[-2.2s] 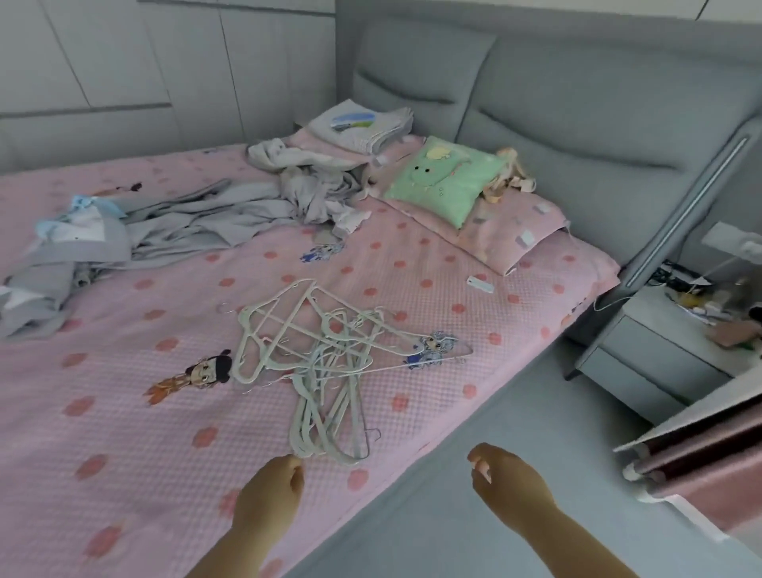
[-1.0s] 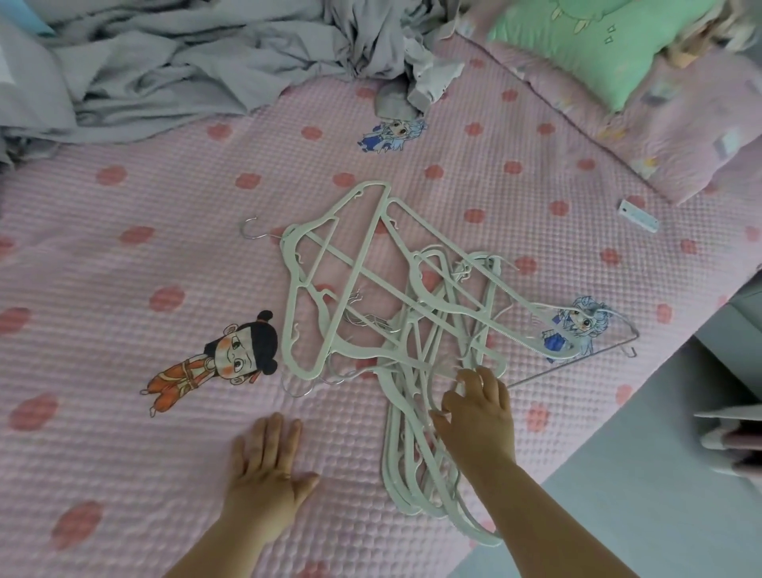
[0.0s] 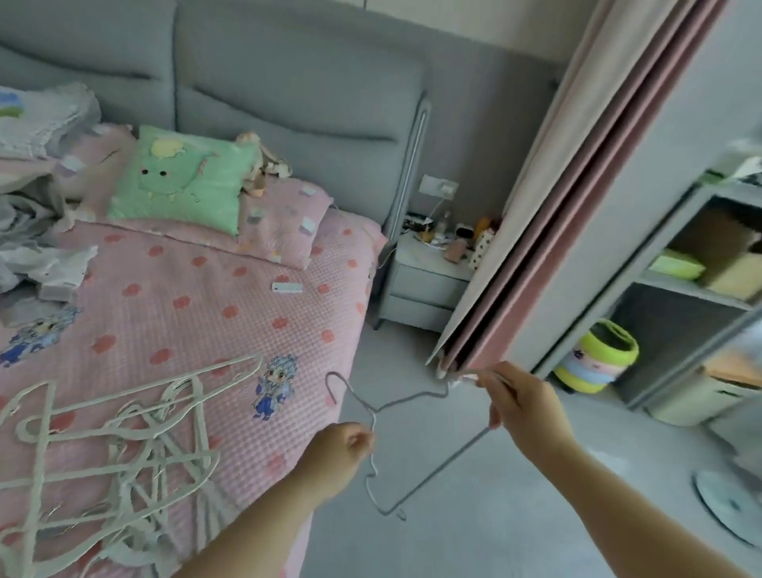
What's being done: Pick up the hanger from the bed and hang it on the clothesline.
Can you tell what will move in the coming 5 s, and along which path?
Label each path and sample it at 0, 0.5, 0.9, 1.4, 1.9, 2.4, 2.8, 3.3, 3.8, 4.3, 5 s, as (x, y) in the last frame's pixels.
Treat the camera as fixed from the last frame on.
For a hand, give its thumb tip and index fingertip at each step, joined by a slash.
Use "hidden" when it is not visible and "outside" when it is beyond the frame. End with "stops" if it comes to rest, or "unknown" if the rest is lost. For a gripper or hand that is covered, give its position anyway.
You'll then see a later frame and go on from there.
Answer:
gray wire hanger: (417, 443) outside hidden hidden hidden hidden hidden hidden hidden hidden hidden
left hand: (368, 433)/(376, 443) outside unknown
right hand: (477, 373)/(474, 393) outside unknown

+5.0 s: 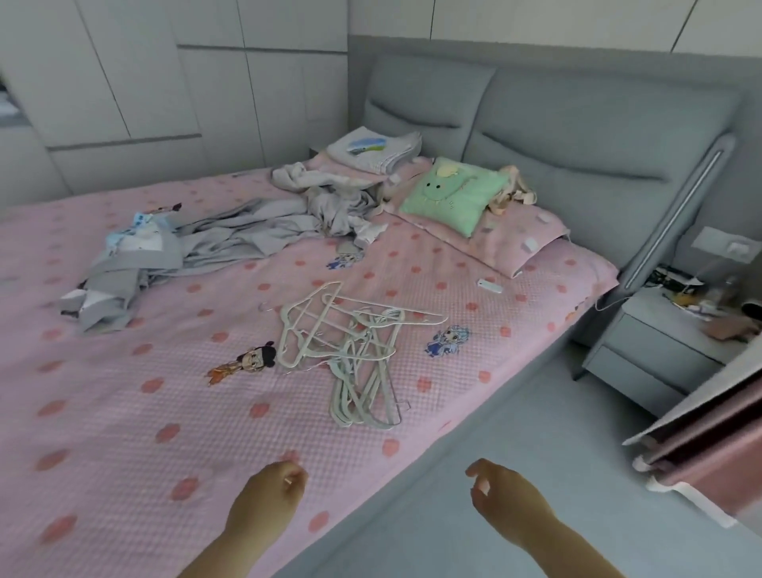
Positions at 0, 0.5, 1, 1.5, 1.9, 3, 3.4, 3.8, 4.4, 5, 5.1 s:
white plastic hanger: (306, 322) (306, 322) (306, 322) (303, 315) (312, 289) hidden hidden hidden hidden hidden hidden
left hand: (305, 466)/(308, 478) (295, 409)/(291, 398) (280, 355)/(266, 353) (279, 333)/(279, 339) (283, 300)/(287, 292) unknown
right hand: (474, 479)/(461, 461) (409, 408)/(405, 390) (361, 360)/(360, 340) (371, 360)/(366, 352) (379, 341)/(380, 331) unknown

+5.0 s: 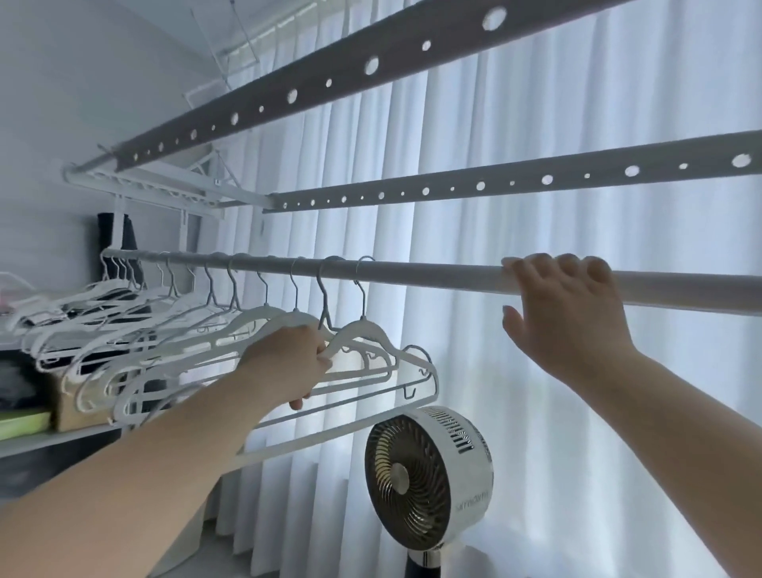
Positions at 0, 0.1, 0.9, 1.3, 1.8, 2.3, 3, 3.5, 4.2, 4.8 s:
left hand: (328, 351)/(326, 366) (332, 352)/(329, 368) (286, 366)/(280, 345) unknown
right hand: (516, 310)/(516, 268) (519, 321)/(521, 278) (483, 358)/(486, 304) outside unknown

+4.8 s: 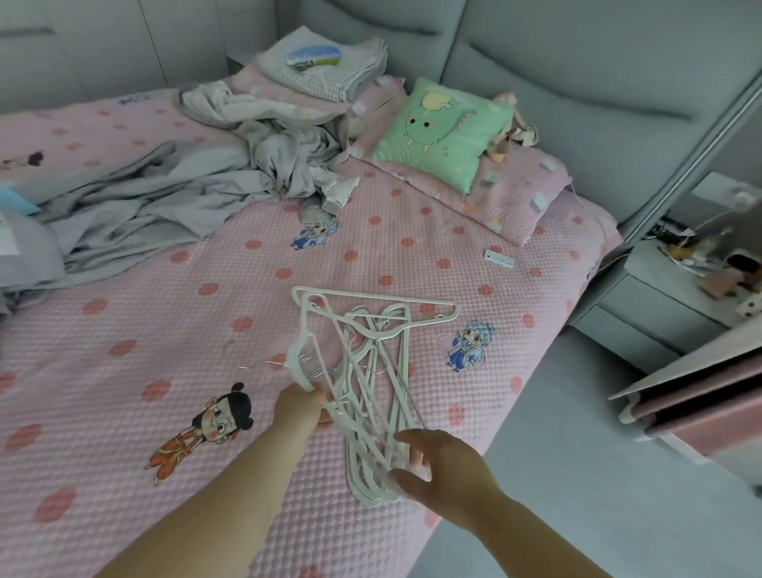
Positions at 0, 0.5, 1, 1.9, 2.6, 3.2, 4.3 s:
white plastic hanger: (345, 393) (616, 498) hidden hidden hidden hidden hidden
left hand: (321, 385)/(332, 395) (611, 440)/(650, 477) unknown
right hand: (384, 458)/(382, 418) outside unknown

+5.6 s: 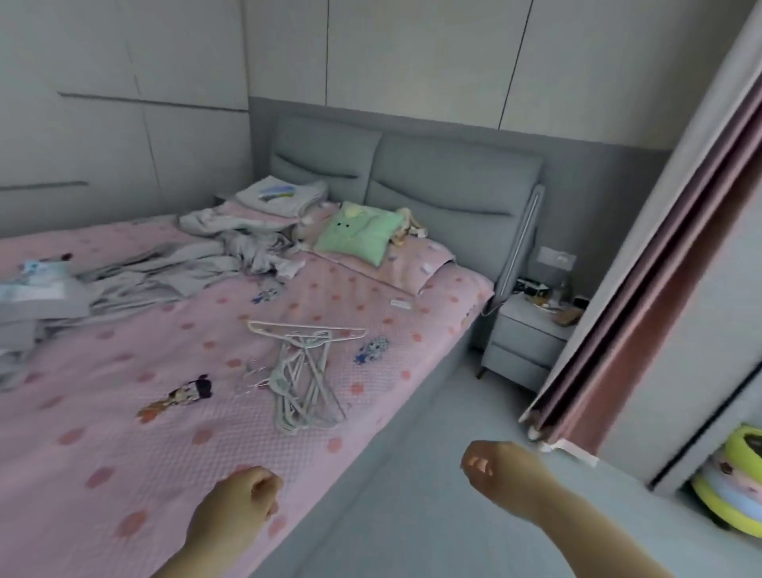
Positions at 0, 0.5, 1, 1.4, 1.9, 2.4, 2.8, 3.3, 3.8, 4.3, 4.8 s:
white plastic hanger: (307, 334) (307, 334) (307, 334) (302, 335) (313, 344) (362, 332) (465, 370) outside hidden hidden hidden
left hand: (279, 474)/(279, 496) (241, 410)/(244, 408) (220, 396)/(210, 398) (222, 394)/(213, 385) (226, 392)/(201, 388) (280, 334)/(287, 333) (415, 310)/(414, 311) unknown
right hand: (467, 460)/(456, 466) (353, 385)/(349, 383) (306, 355)/(304, 349) (305, 347)/(298, 338) (310, 345)/(310, 347) (363, 305)/(357, 304) (485, 302)/(478, 292) unknown

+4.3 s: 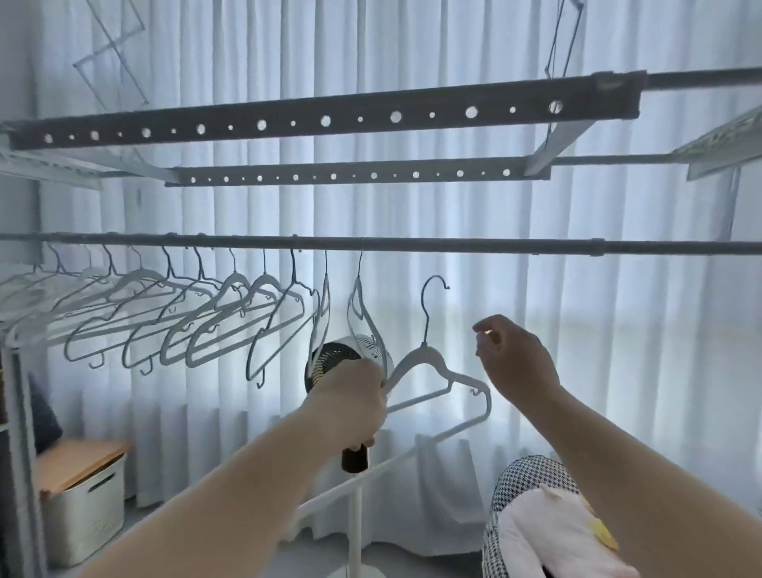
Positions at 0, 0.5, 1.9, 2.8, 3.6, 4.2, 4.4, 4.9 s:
white plastic hanger: (405, 417) (396, 320) (394, 323) hidden hidden hidden hidden hidden
left hand: (377, 386)/(384, 404) (380, 298)/(383, 301) (382, 298)/(368, 300) unknown
right hand: (482, 329)/(470, 324) (487, 261)/(482, 236) (469, 281)/(468, 252) outside unknown

